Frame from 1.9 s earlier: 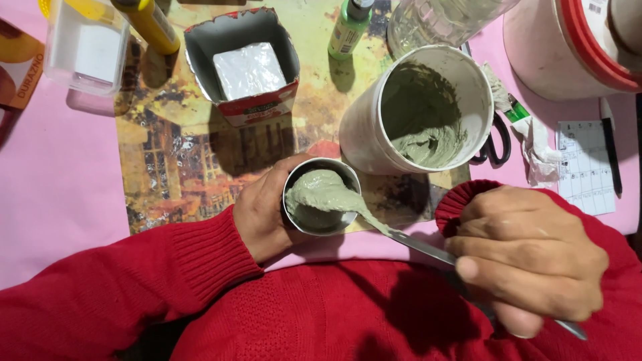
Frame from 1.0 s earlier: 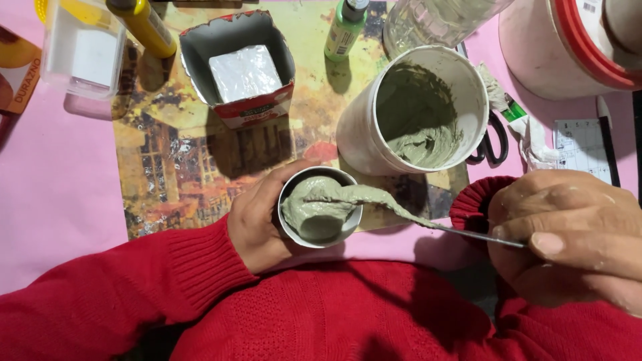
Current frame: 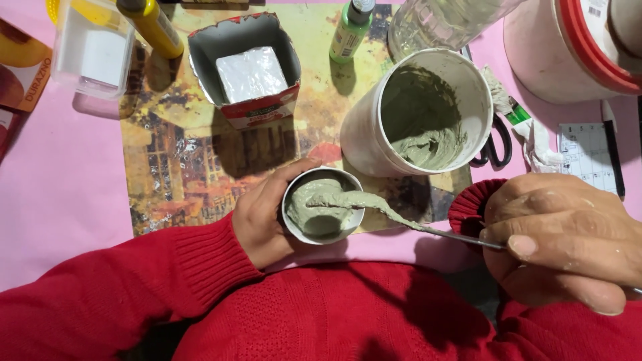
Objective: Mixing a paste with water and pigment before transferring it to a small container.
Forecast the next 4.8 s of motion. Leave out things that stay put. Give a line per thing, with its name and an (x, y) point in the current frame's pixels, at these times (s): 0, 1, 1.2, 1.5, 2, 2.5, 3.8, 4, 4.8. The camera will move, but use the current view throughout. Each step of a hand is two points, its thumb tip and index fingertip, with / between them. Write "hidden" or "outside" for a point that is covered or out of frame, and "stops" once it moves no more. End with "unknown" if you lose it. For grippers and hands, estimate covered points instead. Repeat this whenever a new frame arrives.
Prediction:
metal spoon: (446, 235) (450, 227) (451, 228) (454, 229) (452, 230) (445, 230) (485, 85) (507, 43) (459, 143)
left hand: (333, 229)/(315, 160) (334, 239)/(305, 148) (331, 230)/(317, 162) (331, 225)/(315, 159) (335, 232)/(320, 165) (333, 230)/(318, 161) (326, 232)/(310, 161) (325, 234)/(306, 155) (326, 234)/(316, 166)
right hand: (621, 308)/(524, 244) (588, 287)/(528, 239) (511, 257)/(520, 237) (560, 276)/(521, 246) (551, 272)/(520, 249) (520, 271)/(518, 237) (561, 13)/(524, 48) (602, 20)/(587, 19) unknown

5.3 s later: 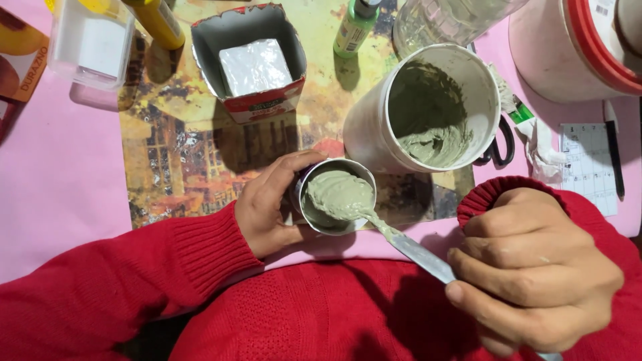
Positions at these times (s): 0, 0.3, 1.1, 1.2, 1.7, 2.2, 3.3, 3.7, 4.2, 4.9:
metal spoon: (416, 253) (404, 241) (402, 237) (401, 236) (453, 260) (424, 261) (415, 259) (424, 257) (442, 249) (419, 250)
right hand: (481, 314)/(462, 286) (470, 314)/(434, 270) (464, 310)/(433, 261) (465, 312)/(429, 260) (505, 290)/(510, 294) (498, 320)/(474, 291) (483, 322)/(448, 282) (515, 342)/(467, 282) (513, 308)/(487, 266) (473, 303)/(451, 268)

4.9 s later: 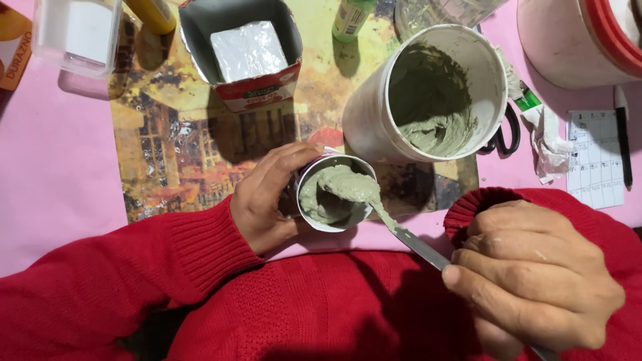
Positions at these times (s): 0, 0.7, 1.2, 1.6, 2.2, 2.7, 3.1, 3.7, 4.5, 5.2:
metal spoon: (421, 248) (449, 252) (414, 269) (401, 256) (433, 257) (438, 214) (438, 201) (429, 239) (421, 240) (431, 193)
right hand: (477, 303)/(454, 266) (500, 308)/(509, 293) (444, 293)/(457, 295) (425, 287)/(428, 281) (497, 296)/(491, 283) (554, 261)/(483, 216) (548, 217)/(485, 194) (522, 299)/(479, 243) (500, 327)/(459, 262) (532, 227)/(479, 190)

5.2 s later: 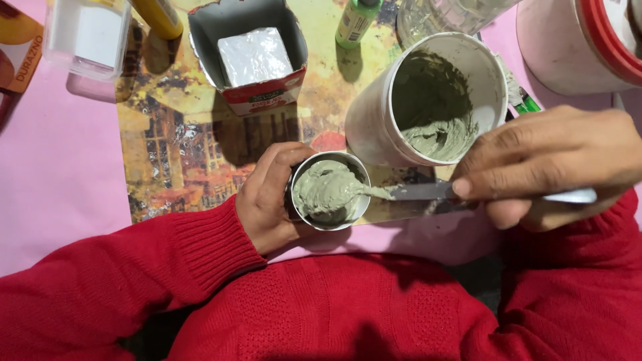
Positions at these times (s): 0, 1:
metal spoon: (426, 192) (407, 192)
right hand: (524, 222)/(473, 188) (453, 234)/(431, 192)

